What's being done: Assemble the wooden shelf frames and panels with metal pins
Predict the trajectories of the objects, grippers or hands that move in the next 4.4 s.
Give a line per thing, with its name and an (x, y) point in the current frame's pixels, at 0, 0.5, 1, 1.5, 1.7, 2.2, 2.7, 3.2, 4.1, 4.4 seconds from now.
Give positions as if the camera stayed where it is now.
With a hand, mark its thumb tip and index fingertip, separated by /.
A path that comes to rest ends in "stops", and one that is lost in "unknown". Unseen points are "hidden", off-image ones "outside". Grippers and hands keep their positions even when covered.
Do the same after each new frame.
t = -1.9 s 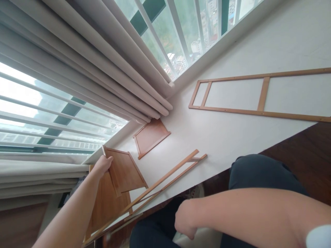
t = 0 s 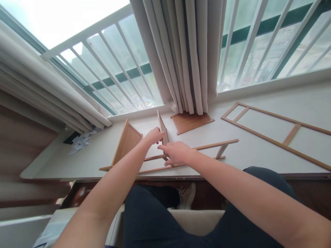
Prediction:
wooden shelf panel: (164, 134) (162, 139) (161, 146) (160, 146) stops
left hand: (165, 133)/(161, 134) (133, 160)/(136, 155) (105, 233)/(110, 232) (81, 239)/(87, 232) (86, 237)/(90, 231) (89, 239)/(89, 236) (87, 239)/(89, 235) (90, 235)/(89, 233) (89, 237)/(90, 232) (87, 240)/(88, 235)
right hand: (166, 165)/(160, 150) (169, 160)/(165, 154) (168, 163)/(170, 158) stops

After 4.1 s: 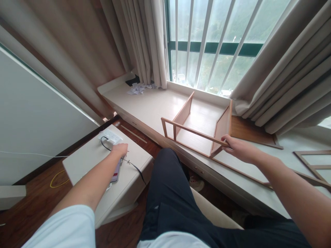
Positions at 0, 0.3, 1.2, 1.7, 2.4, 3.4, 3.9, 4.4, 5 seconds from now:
wooden shelf panel: (223, 128) (223, 127) (226, 123) (227, 122) (227, 121) (228, 121) (224, 120) stops
wooden ladder frame with attached panel: (216, 149) (216, 149) (222, 149) (223, 151) (222, 151) (220, 149) (219, 149) (219, 149) (222, 149)
small metal hex key: hidden (126, 153) (221, 146) hidden hidden hidden hidden hidden hidden
left hand: (126, 151)/(126, 150) (125, 152)/(125, 150) (221, 152)/(220, 153) (224, 148)/(223, 148) (226, 145)/(222, 140) (227, 144)/(227, 139) (226, 144)/(223, 142) (226, 145)/(224, 141) (225, 144)/(226, 140)
right hand: (223, 148)/(222, 143) (223, 147)/(221, 143) (222, 146)/(219, 138) (223, 147)/(219, 137) (223, 146)/(219, 137) (226, 146)/(222, 138) (227, 145)/(224, 140) (225, 147)/(221, 140) (236, 146)/(236, 131)

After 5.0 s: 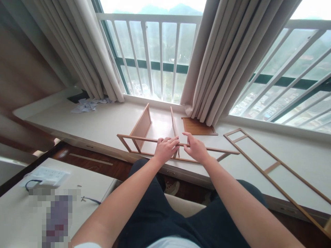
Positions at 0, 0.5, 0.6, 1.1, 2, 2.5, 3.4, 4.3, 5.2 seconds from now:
wooden shelf panel: (174, 127) (177, 126) (176, 126) (176, 121) (177, 119) (182, 123) (193, 123) (188, 123) (189, 124)
wooden ladder frame with attached panel: (177, 152) (178, 150) (178, 150) (175, 148) (174, 147) (176, 150) (190, 147) (188, 149) (188, 150)
small metal hex key: hidden hidden hidden hidden hidden hidden hidden (194, 149) (205, 159)
small metal screw pin: hidden (177, 145) (178, 144) (177, 143) (178, 145) (180, 147) (189, 145) (191, 145) hidden
left hand: (178, 146)/(179, 143) (176, 146)/(178, 142) (176, 146)/(178, 143) (177, 139)/(179, 143) (178, 140)/(178, 144) (181, 143)/(178, 145) (195, 141)/(190, 145) stops
right hand: (186, 146)/(183, 134) (179, 144)/(175, 149) (179, 143)/(175, 149) (178, 144)/(173, 147) (177, 145)/(174, 151) (177, 147)/(175, 150) (190, 145)/(187, 150) (192, 147)/(191, 148) (200, 154)/(197, 155)

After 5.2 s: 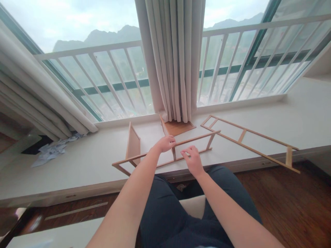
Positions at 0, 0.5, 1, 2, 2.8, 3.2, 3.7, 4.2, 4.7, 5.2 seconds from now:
small metal hex key: (188, 155) (183, 155) (181, 153) (179, 153) (177, 151) stops

